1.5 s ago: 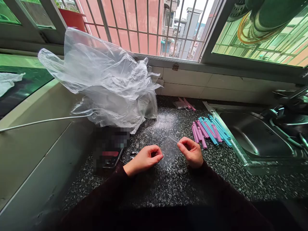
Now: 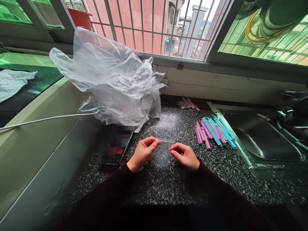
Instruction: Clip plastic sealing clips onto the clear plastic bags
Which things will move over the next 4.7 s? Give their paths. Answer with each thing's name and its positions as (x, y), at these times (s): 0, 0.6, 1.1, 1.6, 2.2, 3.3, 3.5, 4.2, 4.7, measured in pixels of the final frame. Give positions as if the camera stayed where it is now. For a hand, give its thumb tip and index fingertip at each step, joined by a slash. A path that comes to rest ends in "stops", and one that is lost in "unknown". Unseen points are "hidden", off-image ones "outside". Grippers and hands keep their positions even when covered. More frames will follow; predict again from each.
small clear zip bag: (164, 152) (167, 151) (165, 148) (163, 146) (161, 141) (159, 149) (159, 151) (159, 151) (158, 155)
pink sealing clip: (205, 139) (205, 139) (205, 139) (206, 139) (202, 125) (163, 140) (162, 142) stops
left hand: (161, 141)/(160, 146) (165, 148)/(163, 152) (162, 144)/(163, 146) (160, 142)/(160, 146) (157, 140)/(160, 139) (159, 142)/(158, 144) (160, 142)/(158, 145) (161, 141)/(156, 145) (155, 134)/(155, 146)
right hand: (170, 152)/(170, 153) (177, 143)/(177, 146) (177, 143)/(177, 145) (207, 140)/(211, 144) (203, 135)/(205, 136) (174, 146)/(174, 146) (172, 146)/(173, 147) (172, 148)/(170, 146) (172, 147)/(170, 145)

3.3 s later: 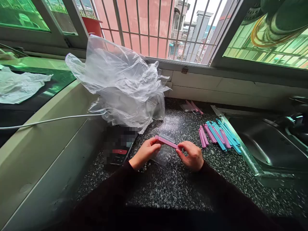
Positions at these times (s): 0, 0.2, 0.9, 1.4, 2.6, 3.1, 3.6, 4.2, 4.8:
pink sealing clip: (167, 142) (167, 144) (167, 145) (166, 146) (166, 146) (166, 146) (168, 145) (176, 145) (181, 147)
left hand: (163, 145)/(162, 146) (164, 144)/(162, 147) (165, 143)/(160, 148) (159, 137)/(159, 148) (159, 137)/(159, 149) (157, 137)/(159, 148) (156, 136)/(158, 146) (154, 135)/(156, 146) (153, 134)/(156, 144)

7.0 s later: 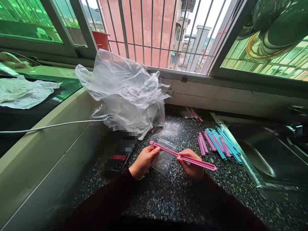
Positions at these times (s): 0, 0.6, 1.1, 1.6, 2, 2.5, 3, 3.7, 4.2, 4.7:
pink sealing clip: (179, 155) (177, 154) (176, 152) (175, 152) (175, 151) (174, 152) (175, 152) (165, 150) stops
left hand: (161, 148)/(161, 151) (161, 147)/(158, 150) (162, 148)/(159, 150) (162, 147)/(159, 149) (163, 149)/(162, 149) (162, 148)/(158, 150) (161, 147)/(158, 151) (161, 148)/(159, 156) (163, 151)/(158, 158) (163, 153)/(163, 154)
right hand: (178, 157)/(178, 156) (178, 156)/(177, 155) (177, 155)/(176, 155) (177, 154)/(175, 153) (176, 154)/(175, 154) (176, 154)/(174, 152) (178, 156)/(177, 151) (178, 157)/(176, 151) (176, 158)/(172, 150) (176, 158)/(172, 150)

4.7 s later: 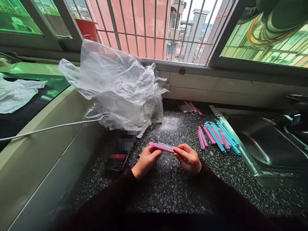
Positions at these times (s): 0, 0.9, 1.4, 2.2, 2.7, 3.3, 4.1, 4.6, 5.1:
small clear zip bag: (163, 158) (165, 161) (165, 160) (167, 152) (166, 156) (163, 154) (182, 126) (184, 110) (184, 107)
pink sealing clip: (163, 148) (165, 152) (165, 150) (167, 143) (165, 149) (162, 146) (184, 119) (189, 107) (189, 105)
left hand: (163, 150)/(163, 151) (166, 152)/(167, 155) (164, 148)/(164, 151) (164, 148)/(163, 151) (167, 153)/(166, 153) (161, 144)/(159, 147) (179, 128)/(177, 128) (189, 117)/(188, 113) (184, 114)/(182, 108)
right hand: (176, 154)/(171, 147) (176, 151)/(176, 155) (172, 155)/(175, 158) (177, 150)/(179, 153) (177, 151)/(178, 153) (172, 153)/(173, 146) (191, 126)/(193, 127) (190, 112)/(188, 103) (191, 107)/(192, 107)

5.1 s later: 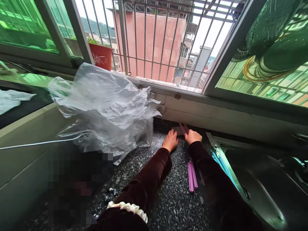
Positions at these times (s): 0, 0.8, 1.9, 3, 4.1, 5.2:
large clear zip bag: (102, 88) (104, 92) (210, 182) (200, 199) (146, 185) (156, 221)
pile of clear plastic bags: (112, 116) (108, 123) (118, 121) (115, 115) (106, 115) (106, 115)
left hand: (177, 140)/(176, 132) (90, 105)/(92, 104) (131, 149)/(134, 131) (101, 71)/(98, 73) (110, 194)/(112, 201) (137, 226)/(143, 207)
right hand: (185, 132)/(186, 132) (120, 86)/(120, 88) (272, 191)/(268, 183) (259, 213)/(252, 200) (182, 217)/(186, 223) (186, 173)/(183, 171)

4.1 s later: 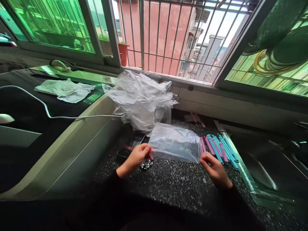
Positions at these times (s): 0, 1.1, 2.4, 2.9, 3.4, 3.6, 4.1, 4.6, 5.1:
large clear zip bag: (175, 143) (177, 171) (175, 161) (179, 167) (174, 170) (173, 174) (172, 173) stops
left hand: (154, 145)/(153, 152) (166, 172)/(168, 163) (171, 135)/(170, 138) (168, 136)/(164, 139) (168, 140)/(165, 143) (169, 141)/(166, 144) (169, 142)/(165, 144) (168, 141)/(164, 144) (170, 144)/(165, 146)
right hand: (198, 161)/(200, 166) (198, 145)/(195, 145) (206, 152)/(207, 154) (203, 149)/(202, 144) (189, 147)/(188, 139) (173, 148)/(172, 146) (174, 146)/(175, 148) stops

